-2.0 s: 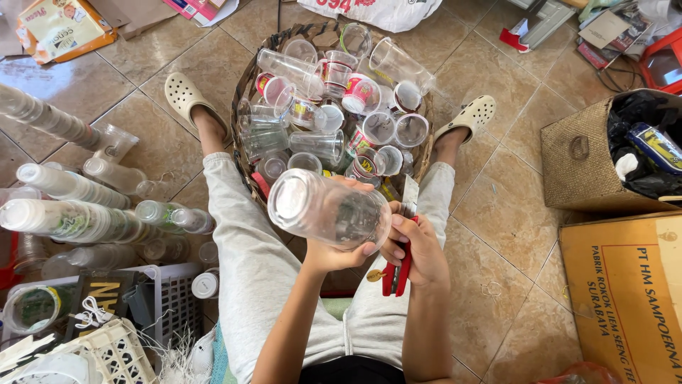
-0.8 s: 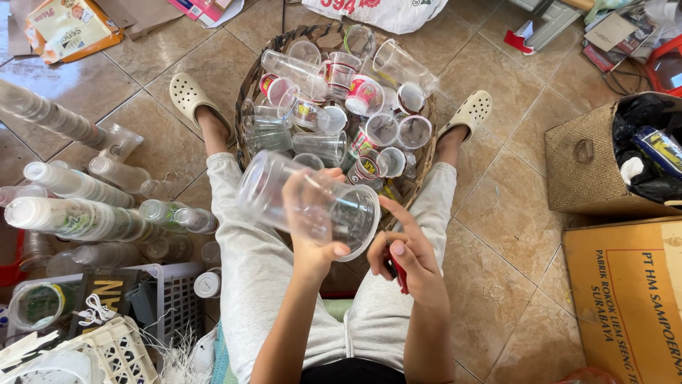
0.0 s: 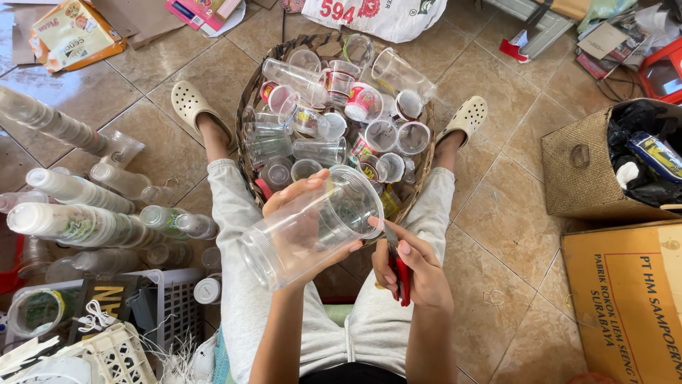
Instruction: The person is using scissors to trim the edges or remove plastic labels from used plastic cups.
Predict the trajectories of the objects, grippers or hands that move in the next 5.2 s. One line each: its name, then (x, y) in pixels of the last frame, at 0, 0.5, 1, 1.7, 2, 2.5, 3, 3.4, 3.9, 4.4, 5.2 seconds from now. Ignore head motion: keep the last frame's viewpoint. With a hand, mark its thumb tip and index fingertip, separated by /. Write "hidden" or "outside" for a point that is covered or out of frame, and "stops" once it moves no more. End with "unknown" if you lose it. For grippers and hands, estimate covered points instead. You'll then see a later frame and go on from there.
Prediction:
clear plastic cup: (312, 227) (310, 226) (311, 208) (311, 199) (286, 210) (268, 233) (278, 222) (283, 222) (284, 218) (308, 200) (322, 205)
red-handled cutter knife: (400, 269) (400, 271) (395, 271) (379, 256) (362, 266) (355, 263) (358, 272) (358, 272) (363, 268) (371, 259) (379, 251)
left hand: (361, 244)/(288, 188) (361, 247)/(285, 186) (358, 249)/(296, 169) (271, 195)/(306, 176) (259, 208)/(286, 175) (277, 257)/(242, 188) (250, 236)/(262, 173) (251, 234)/(286, 188) (270, 227)/(268, 173) (288, 209)/(295, 168) (314, 202)/(312, 181)
right hand: (401, 243)/(371, 217) (400, 248)/(366, 222) (391, 253)/(369, 227) (353, 259)/(350, 222) (339, 274)/(340, 247) (339, 264)/(341, 249) (339, 282)/(332, 254) (339, 280)/(330, 249) (344, 275)/(336, 245) (351, 260)/(341, 238) (353, 265)/(341, 256)

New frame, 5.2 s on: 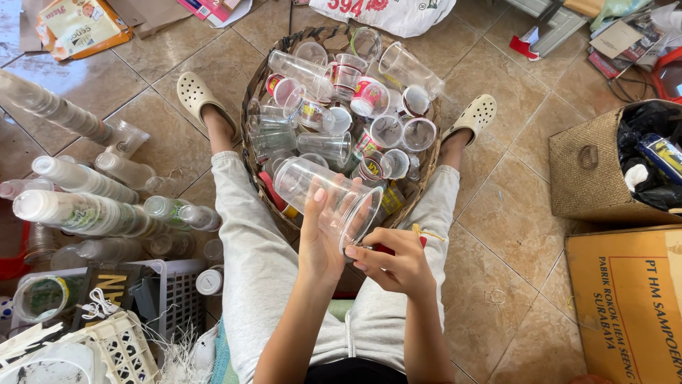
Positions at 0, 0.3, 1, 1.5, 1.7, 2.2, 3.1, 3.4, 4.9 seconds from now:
clear plastic cup: (327, 199) (335, 201) (339, 198) (339, 198) (338, 199) (336, 198) (306, 193) (307, 196) (299, 189)
red-handled cutter knife: (384, 247) (384, 247) (380, 242) (377, 241) (383, 237) (374, 235) (325, 262) (314, 271) (373, 209)
left hand: (320, 196)/(318, 175) (332, 195)/(327, 179) (348, 195)/(328, 184) (345, 192)/(331, 181) (345, 192)/(328, 182) (342, 188)/(326, 181) (304, 173)/(303, 183) (307, 176)/(303, 193) (297, 173)/(297, 173)
right hand: (357, 260)/(345, 252) (355, 255)/(347, 249) (359, 246)/(359, 238) (360, 244)/(357, 237) (360, 238)/(361, 229) (355, 237)/(352, 231) (303, 283)/(306, 261) (301, 290)/(298, 272) (356, 205)/(362, 196)

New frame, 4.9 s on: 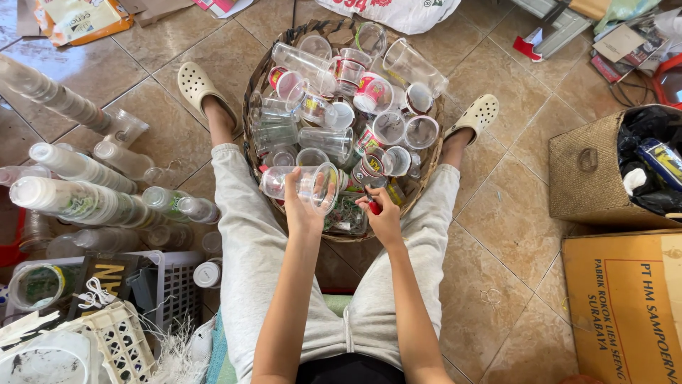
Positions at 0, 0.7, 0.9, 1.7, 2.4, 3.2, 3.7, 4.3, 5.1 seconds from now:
clear plastic cup: (300, 186) (318, 187) (317, 188) (313, 187) (314, 185) (336, 191) (345, 194) stops
red-handled cutter knife: (374, 207) (382, 222) (383, 223) (391, 222) (395, 220) (382, 238) (381, 233) stops
left hand: (299, 169)/(299, 169) (330, 172)/(300, 174) (332, 178)/(292, 177) (333, 179)/(282, 172) (329, 177)/(294, 169) (328, 175)/(347, 171) (339, 173)/(360, 169) (340, 175)/(363, 170) (340, 179)/(338, 169)
right hand: (357, 202)/(363, 193) (360, 215)/(378, 190) (361, 212)/(379, 193) (371, 210)/(387, 191) (372, 215)/(385, 196) (354, 230)/(356, 223) (358, 224)/(359, 216) (361, 222)/(364, 207) (363, 219)/(363, 203)

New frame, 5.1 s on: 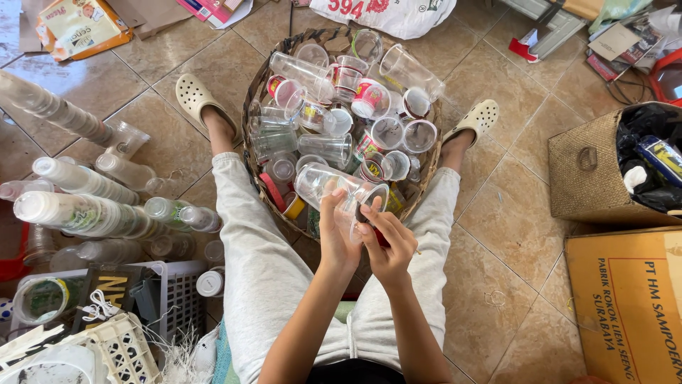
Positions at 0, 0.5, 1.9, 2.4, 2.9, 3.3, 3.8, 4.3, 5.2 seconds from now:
clear plastic cup: (340, 195) (331, 197) (332, 190) (355, 192) (358, 195) (355, 196) (353, 196) (348, 195) (340, 203)
red-handled cutter knife: (379, 231) (397, 224) (389, 215) (390, 243) (400, 235) (402, 235) (404, 234) (401, 232) (391, 229)
left hand: (337, 181)/(335, 171) (318, 186)/(332, 173) (315, 183)/(330, 170) (360, 207)/(357, 184) (378, 211)/(347, 180) (379, 213)/(340, 176) (378, 220)/(338, 175) (374, 222)/(334, 174) (364, 232)/(348, 169)
right hand: (361, 221)/(360, 206) (394, 204)/(389, 187) (391, 212)/(388, 195) (364, 239)/(367, 230) (384, 227)/(386, 220) (384, 228)/(386, 224) (388, 226)/(389, 223) (386, 226)/(387, 223) (392, 216)/(388, 223)

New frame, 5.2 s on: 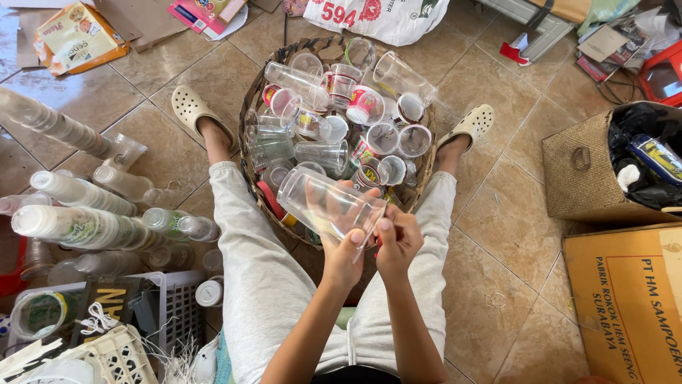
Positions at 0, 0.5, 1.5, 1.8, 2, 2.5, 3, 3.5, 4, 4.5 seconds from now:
clear plastic cup: (331, 208) (324, 213) (337, 203) (334, 200) (331, 200) (321, 198) (332, 200) (331, 201) (331, 202) (323, 197)
red-handled cutter knife: (384, 233) (393, 247) (390, 233) (379, 234) (378, 231) (370, 231) (386, 227) (386, 227) (386, 221) (373, 224)
left hand: (356, 236)/(340, 175) (365, 262)/(308, 185) (360, 227)/(333, 185) (353, 219)/(349, 194) (354, 214)/(328, 181) (345, 210)/(311, 179) (362, 217)/(326, 176) (359, 223)/(333, 183) (357, 223)/(342, 171) (332, 220)/(320, 173)
right hand: (385, 220)/(381, 227) (383, 252)/(383, 246) (373, 224)/(373, 224) (359, 229)/(360, 227) (359, 222)/(357, 218) (352, 222)/(349, 218) (369, 219)/(368, 218) (371, 223)/(372, 224) (381, 210)/(378, 214) (360, 219)/(357, 215)

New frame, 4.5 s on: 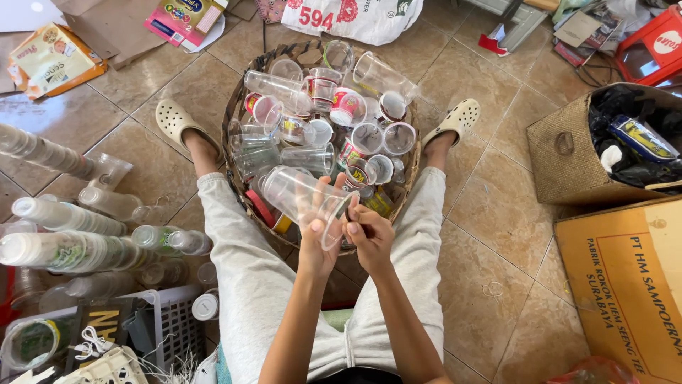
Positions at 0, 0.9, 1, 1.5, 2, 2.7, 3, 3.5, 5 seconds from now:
clear plastic cup: (309, 203) (309, 206) (308, 207) (296, 209) (296, 211) (301, 208) (303, 209) (309, 209) (288, 207)
red-handled cutter knife: (361, 226) (373, 248) (374, 245) (367, 240) (364, 242) (373, 233) (375, 238) (375, 235) (362, 244)
left hand: (319, 225)/(305, 179) (269, 202)/(315, 185) (270, 198)/(317, 186) (262, 200)/(309, 190) (265, 195)/(308, 192) (280, 197)/(311, 194) (272, 195)/(309, 192) (280, 192)/(315, 190) (262, 202)/(303, 183)
right hand: (348, 222)/(344, 219) (350, 245)/(350, 241) (349, 243)/(348, 240) (338, 237)/(336, 236) (334, 240)/(333, 236) (346, 226)/(348, 229) (344, 234)/(348, 235) (345, 234)/(343, 232) (340, 245)/(337, 240)

